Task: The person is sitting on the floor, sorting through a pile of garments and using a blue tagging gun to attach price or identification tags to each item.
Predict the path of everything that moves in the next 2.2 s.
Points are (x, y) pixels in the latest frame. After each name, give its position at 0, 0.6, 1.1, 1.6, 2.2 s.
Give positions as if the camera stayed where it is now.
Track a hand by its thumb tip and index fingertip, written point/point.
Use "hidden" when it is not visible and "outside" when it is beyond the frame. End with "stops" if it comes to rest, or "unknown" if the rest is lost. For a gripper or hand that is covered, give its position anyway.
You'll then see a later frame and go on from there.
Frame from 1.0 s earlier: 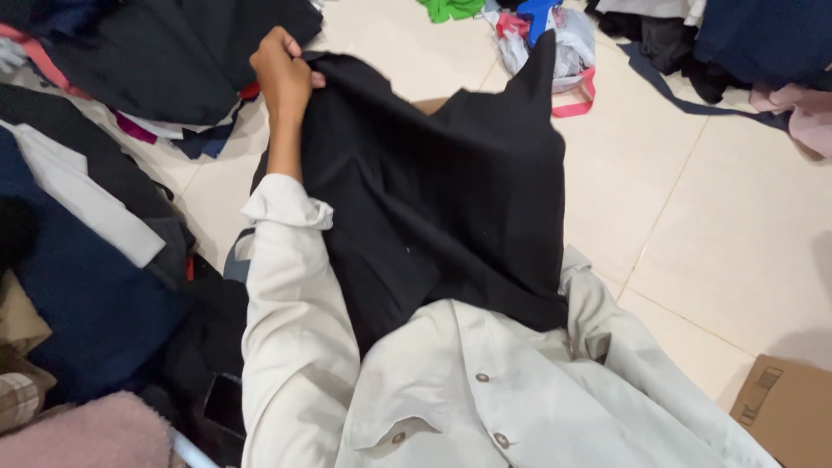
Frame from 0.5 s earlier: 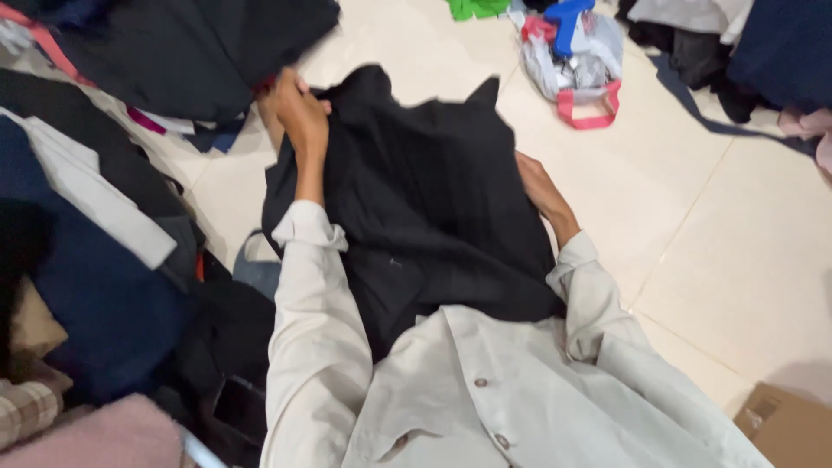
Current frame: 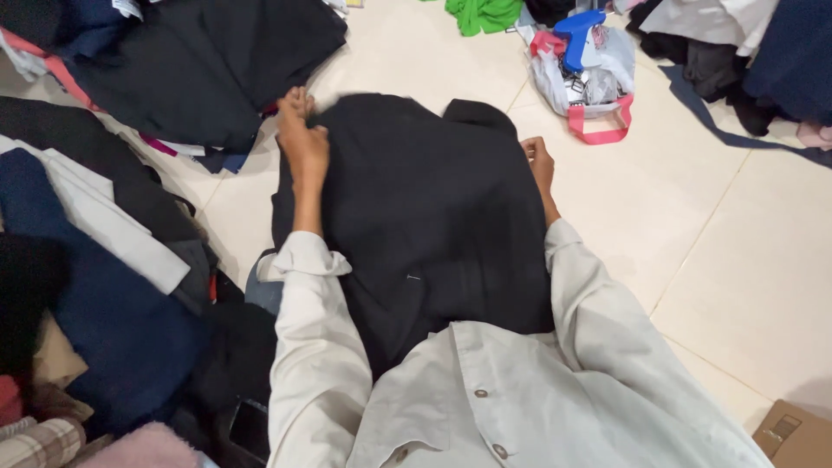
black garment: (413, 221) (385, 154) stops
left hand: (323, 128)/(295, 100) (381, 112)/(368, 98) (323, 37)/(311, 31) (292, 26)/(281, 18) (58, 24)/outside
right hand: (522, 144)/(522, 147) (567, 246)/(571, 227) (568, 235)/(571, 218) (549, 62)/(549, 64) outside

